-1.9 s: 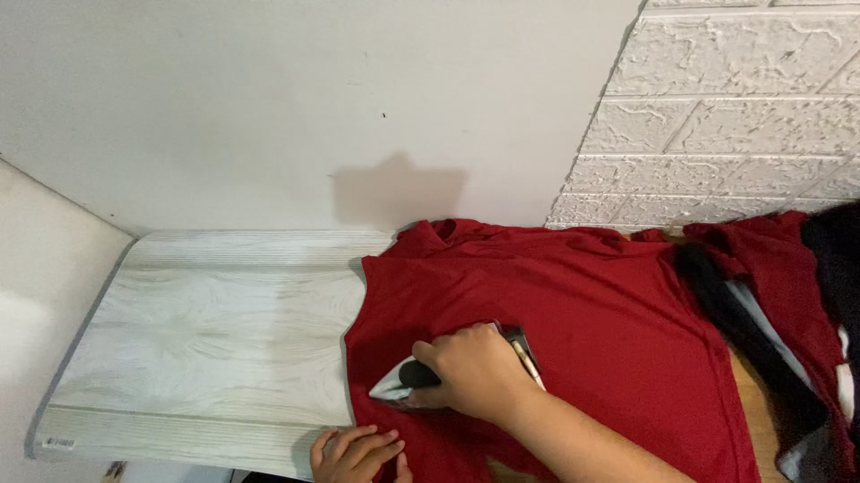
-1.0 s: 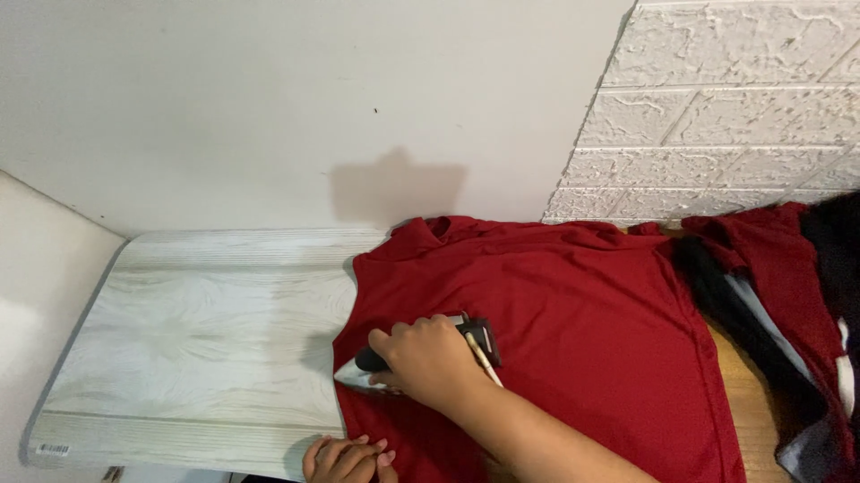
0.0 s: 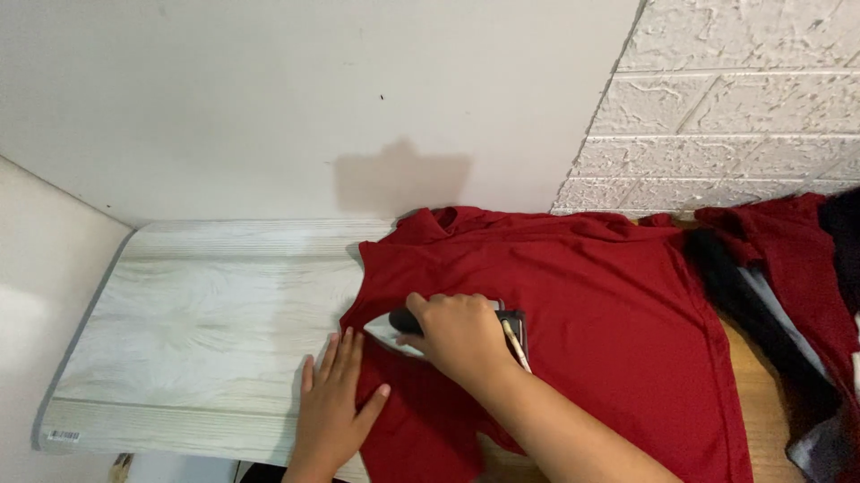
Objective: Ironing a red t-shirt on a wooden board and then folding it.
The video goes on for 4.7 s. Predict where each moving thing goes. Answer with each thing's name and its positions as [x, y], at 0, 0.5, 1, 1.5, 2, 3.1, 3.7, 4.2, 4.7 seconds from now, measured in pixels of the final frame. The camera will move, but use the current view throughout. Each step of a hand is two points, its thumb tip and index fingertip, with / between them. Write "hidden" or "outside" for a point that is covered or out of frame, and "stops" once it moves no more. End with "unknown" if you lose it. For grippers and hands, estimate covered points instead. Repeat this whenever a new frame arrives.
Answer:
clothes iron with black handle: [445, 331] [460, 353] [484, 390] [530, 402] [575, 411] [696, 409] [671, 469] [719, 465] [698, 432]
left hand: [385, 387]/[357, 333] [375, 384]/[354, 332] [373, 390]/[355, 331] [372, 397]/[357, 327] [487, 452]/[462, 360] [500, 464]/[465, 378] [499, 460]/[464, 375] [490, 460]/[464, 381] outside/[558, 457]
right hand: [400, 342]/[427, 315] [420, 374]/[443, 340] [443, 424]/[471, 384] [489, 423]/[510, 384] [530, 426]/[556, 385] [654, 398]/[699, 382] [643, 476]/[663, 444] [682, 467]/[728, 452] [663, 427]/[710, 412]

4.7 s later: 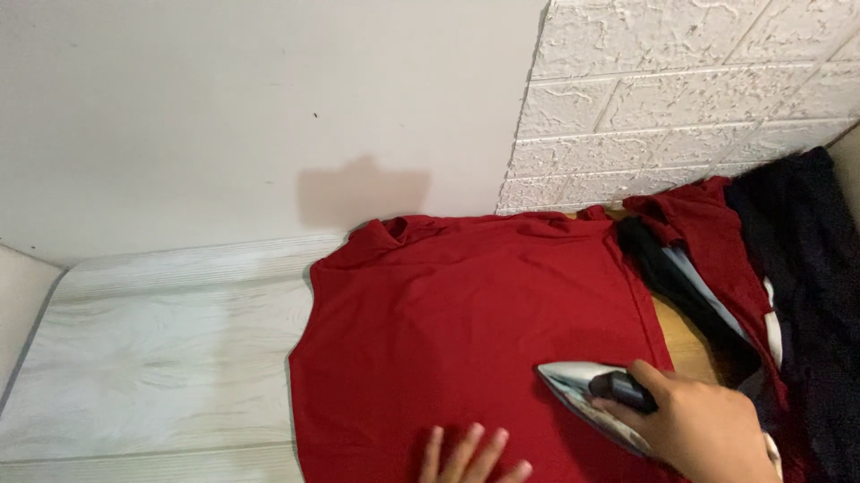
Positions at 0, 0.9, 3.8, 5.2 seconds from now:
clothes iron with black handle: [632, 407] [593, 350] [452, 318] [366, 321]
left hand: outside/[516, 451] outside/[527, 453] [389, 430]/[385, 409] [287, 374]/[264, 371]
right hand: [601, 407]/[641, 387] [560, 353]/[594, 328] [417, 331]/[438, 306] [350, 331]/[372, 298]

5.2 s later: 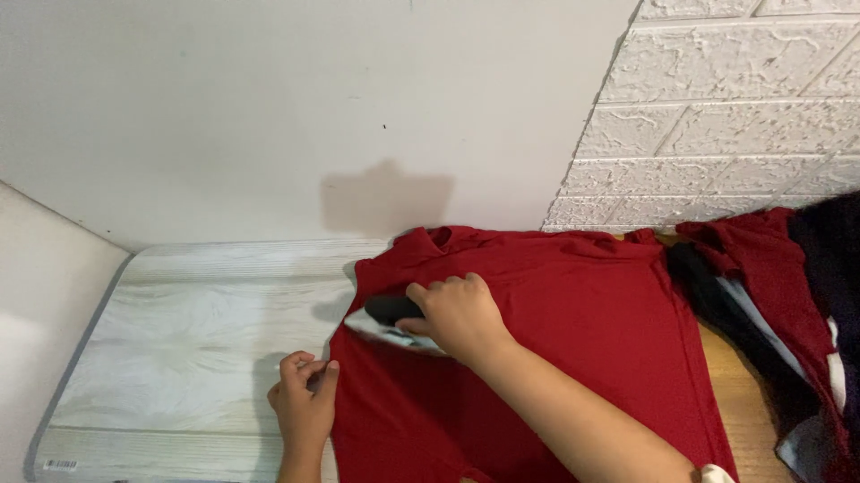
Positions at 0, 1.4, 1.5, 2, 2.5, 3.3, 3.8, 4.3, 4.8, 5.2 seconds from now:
clothes iron with black handle: [417, 321] [411, 350] [408, 356] [405, 382] [407, 393] [401, 391] [442, 389] [532, 437] [623, 413] [665, 391]
left hand: [334, 364]/[314, 359] [332, 388]/[318, 381] [340, 416]/[316, 411] [327, 447]/[308, 441] [326, 461]/[305, 457] [332, 452]/[311, 456] [332, 456]/[310, 459] [388, 411]/[387, 373] [413, 449]/[377, 362] [415, 451]/[378, 362]
right hand: [402, 329]/[424, 299] [395, 362]/[410, 326] [396, 368]/[407, 331] [389, 395]/[399, 357] [390, 412]/[402, 369] [384, 407]/[398, 366] [424, 419]/[437, 372] [525, 465]/[528, 408] [621, 418]/[661, 388] [669, 395]/[716, 374]

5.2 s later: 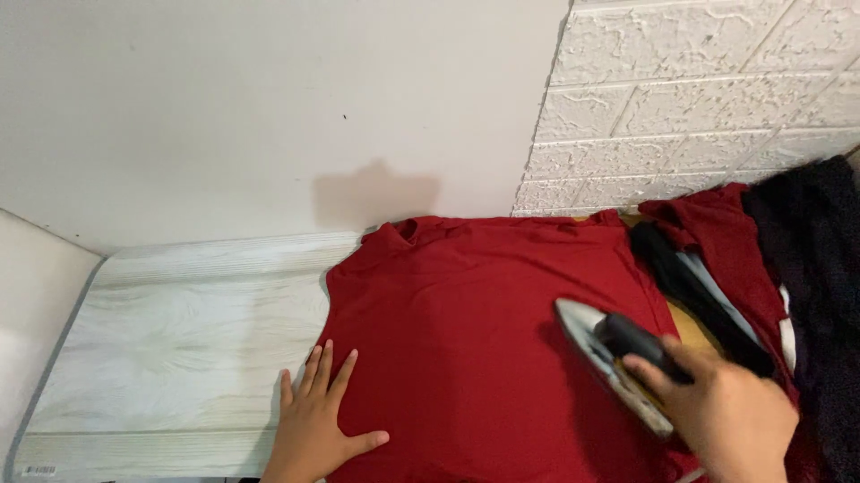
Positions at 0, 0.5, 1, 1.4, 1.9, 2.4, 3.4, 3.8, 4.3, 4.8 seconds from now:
clothes iron with black handle: [628, 362] [572, 423] [663, 386] [664, 429] [566, 370] [606, 337] [570, 329] [559, 286] [535, 279] [492, 323]
red t-shirt: [501, 346] [501, 346] [501, 346] [494, 367] [493, 366] [493, 366] [493, 366] [493, 366] [493, 366] [504, 361]
left hand: [391, 437]/[353, 353] [450, 414]/[438, 363] [456, 423]/[438, 366] [452, 471]/[434, 408] [491, 435]/[448, 367] [490, 435]/[450, 365] [493, 437]/[452, 366] [493, 438]/[451, 367] [459, 430]/[434, 359] [400, 271]/[386, 246]
right hand: [631, 366]/[675, 343] [573, 438]/[602, 389] [680, 384]/[727, 373] [727, 439]/[722, 415] [572, 373]/[596, 336] [616, 330]/[651, 305] [578, 325]/[604, 294] [564, 277]/[589, 252] [536, 273]/[563, 247] [489, 323]/[498, 287]

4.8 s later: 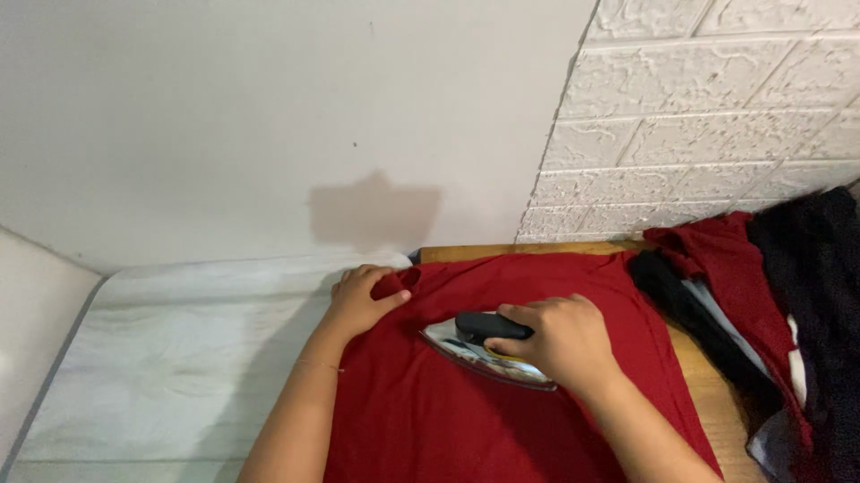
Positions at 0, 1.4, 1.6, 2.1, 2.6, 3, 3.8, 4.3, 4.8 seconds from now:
clothes iron with black handle: [494, 346] [492, 347] [488, 334] [451, 358] [413, 350] [386, 337] [364, 307] [356, 340] [357, 317]
left hand: [403, 291]/[390, 265] [347, 256]/[343, 255] [368, 293]/[350, 299] [425, 437]/[367, 376] [413, 439]/[345, 385] [409, 442]/[346, 392] [408, 440]/[346, 388] [368, 427]/[325, 403] [360, 440]/[334, 417]
right hand: [492, 347]/[501, 310] [487, 348]/[498, 310] [484, 328]/[502, 298] [448, 363]/[454, 324] [404, 354]/[417, 320] [377, 338]/[390, 306] [351, 310]/[371, 280] [345, 339]/[369, 312] [345, 319]/[366, 292]

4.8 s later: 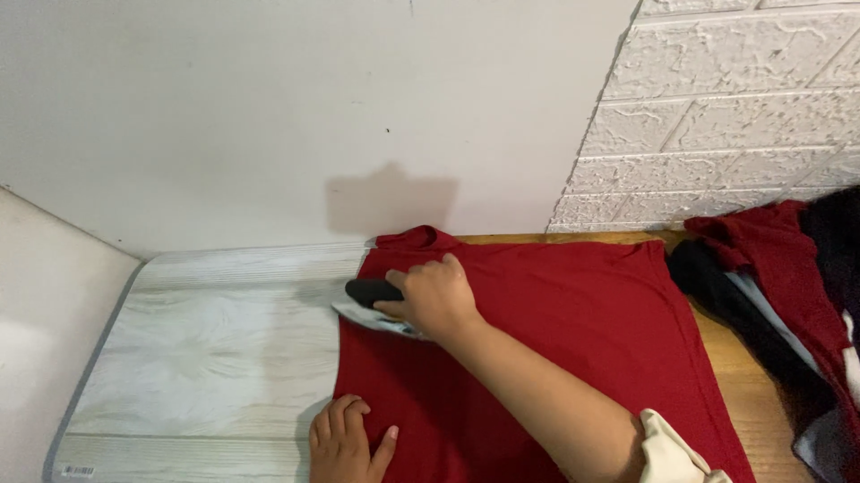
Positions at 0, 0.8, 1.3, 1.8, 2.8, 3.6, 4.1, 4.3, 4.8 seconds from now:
clothes iron with black handle: [392, 307] [491, 343] [585, 310] [670, 305] [771, 410] [783, 397] stops
red t-shirt: [529, 374] [529, 384] [529, 384] [529, 384] [529, 384] [519, 374] [521, 373] [518, 369] [509, 375]
left hand: [391, 430]/[365, 406] [392, 432]/[380, 385] [391, 430]/[378, 386] [394, 429]/[379, 384] [393, 429]/[376, 383] [428, 405]/[415, 352] [413, 390]/[411, 355] outside/[412, 461] outside/[400, 469]
right hand: [380, 309]/[401, 282] [483, 346]/[498, 313] [579, 304]/[607, 280] [665, 288]/[704, 274] [799, 409]/[850, 407] [591, 397]/[595, 341] [611, 393]/[620, 351] [658, 475]/[682, 437] outside/[675, 481]

